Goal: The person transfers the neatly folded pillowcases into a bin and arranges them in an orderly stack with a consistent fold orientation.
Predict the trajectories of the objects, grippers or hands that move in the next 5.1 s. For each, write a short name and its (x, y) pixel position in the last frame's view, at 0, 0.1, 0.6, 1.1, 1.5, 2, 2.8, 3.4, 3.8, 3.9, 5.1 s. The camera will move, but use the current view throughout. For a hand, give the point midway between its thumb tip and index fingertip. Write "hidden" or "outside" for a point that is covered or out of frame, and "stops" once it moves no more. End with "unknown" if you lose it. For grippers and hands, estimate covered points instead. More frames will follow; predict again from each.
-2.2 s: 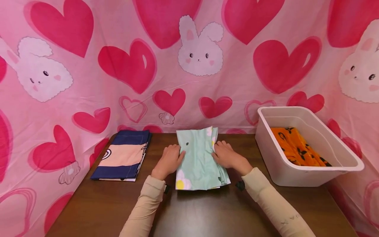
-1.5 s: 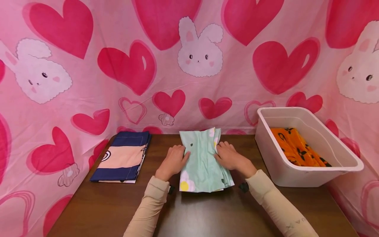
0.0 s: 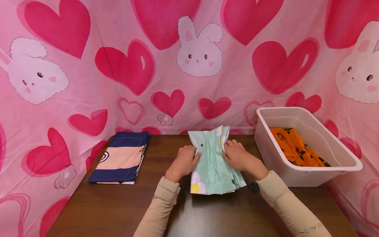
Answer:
mint green floral pillowcase: (213, 161) (214, 161) (217, 159) (220, 157) (223, 155) (230, 153) (236, 148) (247, 145) (251, 144) (252, 144) (265, 138)
left hand: (198, 156) (199, 156) (202, 153) (205, 150) (207, 151) (213, 148) (218, 145) (228, 141) (232, 139) (233, 139) (244, 132)
right hand: (225, 155) (225, 155) (228, 153) (232, 150) (235, 149) (243, 145) (250, 139) (260, 135) (263, 134) (265, 134) (279, 129)

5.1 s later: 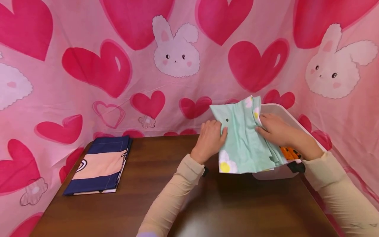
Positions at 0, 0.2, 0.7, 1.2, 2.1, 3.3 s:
mint green floral pillowcase: (243, 136) (246, 137) (250, 136) (258, 133) (266, 130) (278, 123)
left hand: (223, 132) (225, 132) (231, 132) (237, 129) (246, 127) (255, 123)
right hand: (256, 127) (259, 128) (264, 127) (273, 122) (283, 120) (298, 108)

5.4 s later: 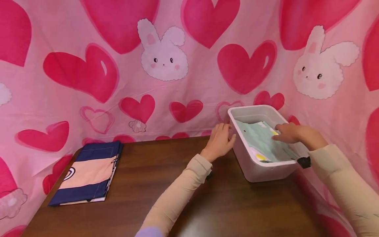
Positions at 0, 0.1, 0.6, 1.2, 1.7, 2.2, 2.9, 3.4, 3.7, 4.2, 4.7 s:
navy and peach pillowcase: (89, 172) (89, 172) (89, 172) (89, 172) (89, 172) (89, 172) (92, 171) (92, 173) (95, 174) (102, 175) (107, 178)
left hand: (233, 132) (226, 136) (181, 155) (134, 171) (110, 170) (90, 170) (70, 175) (70, 176) (74, 180) (85, 184) (92, 186)
right hand: (277, 137) (274, 137) (233, 147) (177, 175) (150, 176) (130, 178) (110, 183) (112, 182) (114, 180) (121, 173) (124, 173)

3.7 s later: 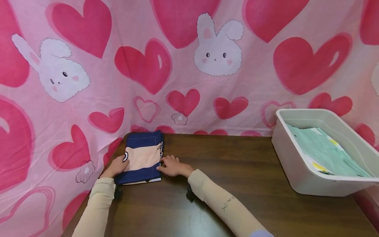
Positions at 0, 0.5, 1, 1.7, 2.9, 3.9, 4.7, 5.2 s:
navy and peach pillowcase: (143, 158) (149, 160) (153, 164) (153, 166) (159, 167) (168, 164) (178, 162) (186, 163)
left hand: (124, 161) (133, 166) (138, 169) (137, 169) (143, 167) (151, 164) (161, 162) (169, 162)
right hand: (157, 167) (163, 161) (165, 161) (168, 169) (172, 162) (181, 160) (191, 158) (199, 158)

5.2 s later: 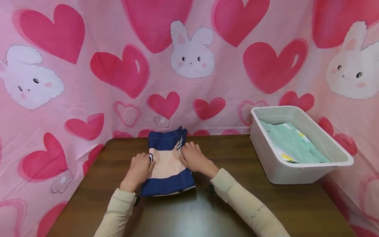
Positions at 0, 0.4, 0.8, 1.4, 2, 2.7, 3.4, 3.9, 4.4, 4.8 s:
navy and peach pillowcase: (167, 163) (172, 162) (178, 161) (189, 161) (202, 160) (213, 152) (225, 146) (231, 141) (242, 137) (250, 137)
left hand: (151, 164) (157, 163) (161, 161) (173, 160) (187, 159) (198, 149) (209, 142) (214, 137) (223, 134) (232, 135)
right hand: (181, 158) (186, 157) (192, 156) (203, 156) (215, 155) (228, 146) (242, 139) (248, 133) (260, 130) (266, 129)

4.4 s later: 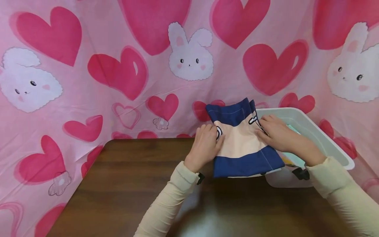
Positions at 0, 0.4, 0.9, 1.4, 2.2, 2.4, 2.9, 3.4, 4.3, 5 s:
navy and peach pillowcase: (240, 140) (248, 140) (255, 136) (259, 132) (275, 129) (279, 130) (287, 132) (292, 132) (294, 132) (297, 137)
left hand: (222, 136) (230, 137) (237, 133) (239, 128) (255, 126) (258, 126) (267, 127) (271, 128) (272, 130) (274, 133)
right hand: (259, 133) (265, 131) (271, 125) (278, 121) (295, 122) (299, 122) (310, 123) (314, 119) (318, 120) (319, 126)

